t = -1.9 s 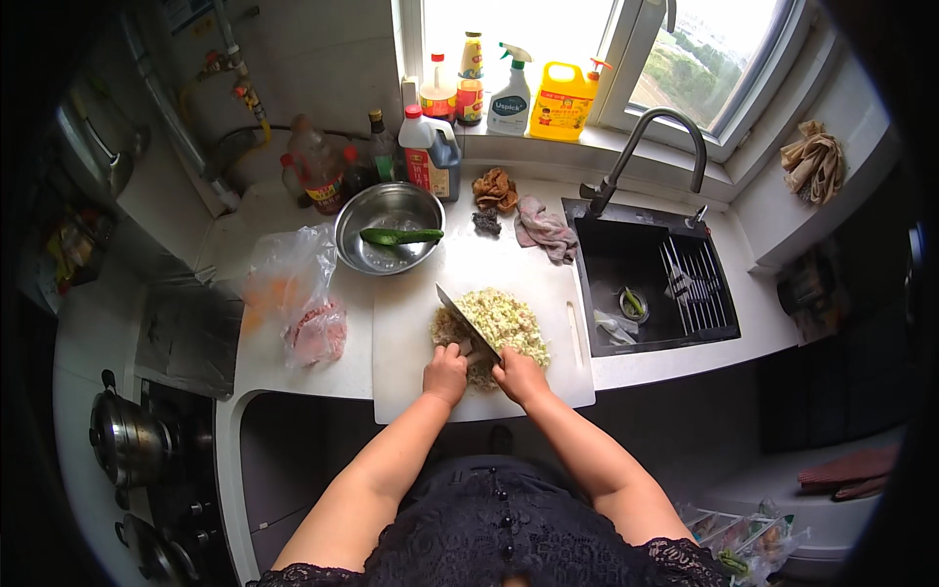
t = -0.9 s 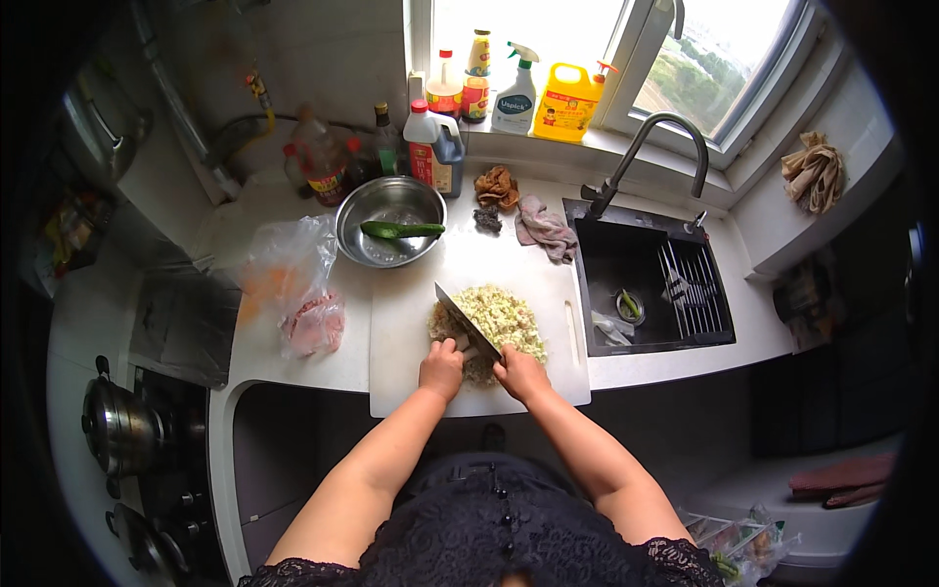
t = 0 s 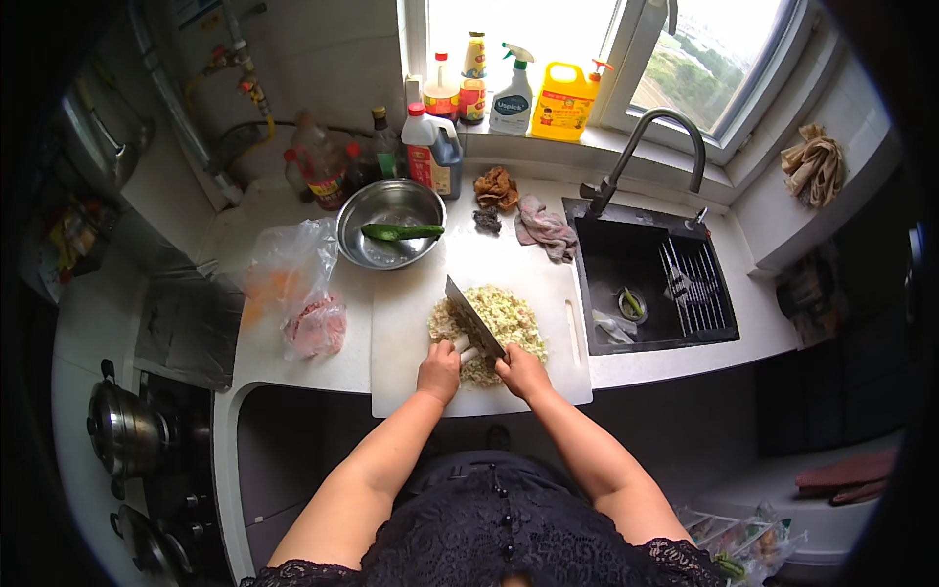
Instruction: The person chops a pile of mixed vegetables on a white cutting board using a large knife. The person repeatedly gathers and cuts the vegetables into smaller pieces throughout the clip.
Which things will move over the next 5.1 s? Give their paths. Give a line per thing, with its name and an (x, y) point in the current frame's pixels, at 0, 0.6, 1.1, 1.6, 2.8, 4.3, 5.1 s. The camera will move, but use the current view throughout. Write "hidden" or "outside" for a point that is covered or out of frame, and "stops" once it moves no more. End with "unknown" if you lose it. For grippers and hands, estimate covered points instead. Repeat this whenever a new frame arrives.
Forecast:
large kitchen knife: (474, 317) (472, 318) (474, 314) (467, 319) (473, 311) (455, 321) (452, 313)

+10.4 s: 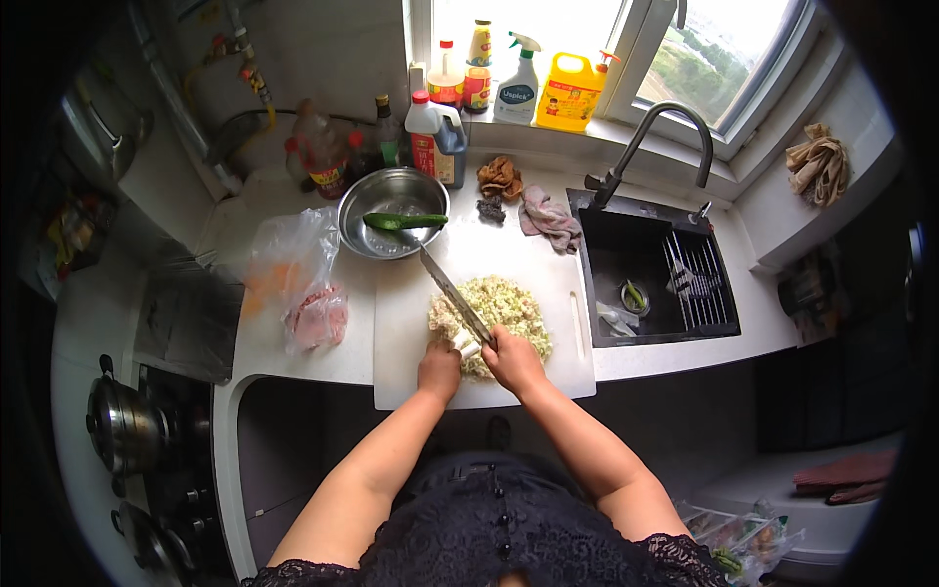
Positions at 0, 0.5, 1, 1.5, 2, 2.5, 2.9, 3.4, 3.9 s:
large kitchen knife: (456, 296) (458, 313) (451, 305) (458, 317) (454, 302) (457, 318) (460, 313) (454, 317) (461, 307)

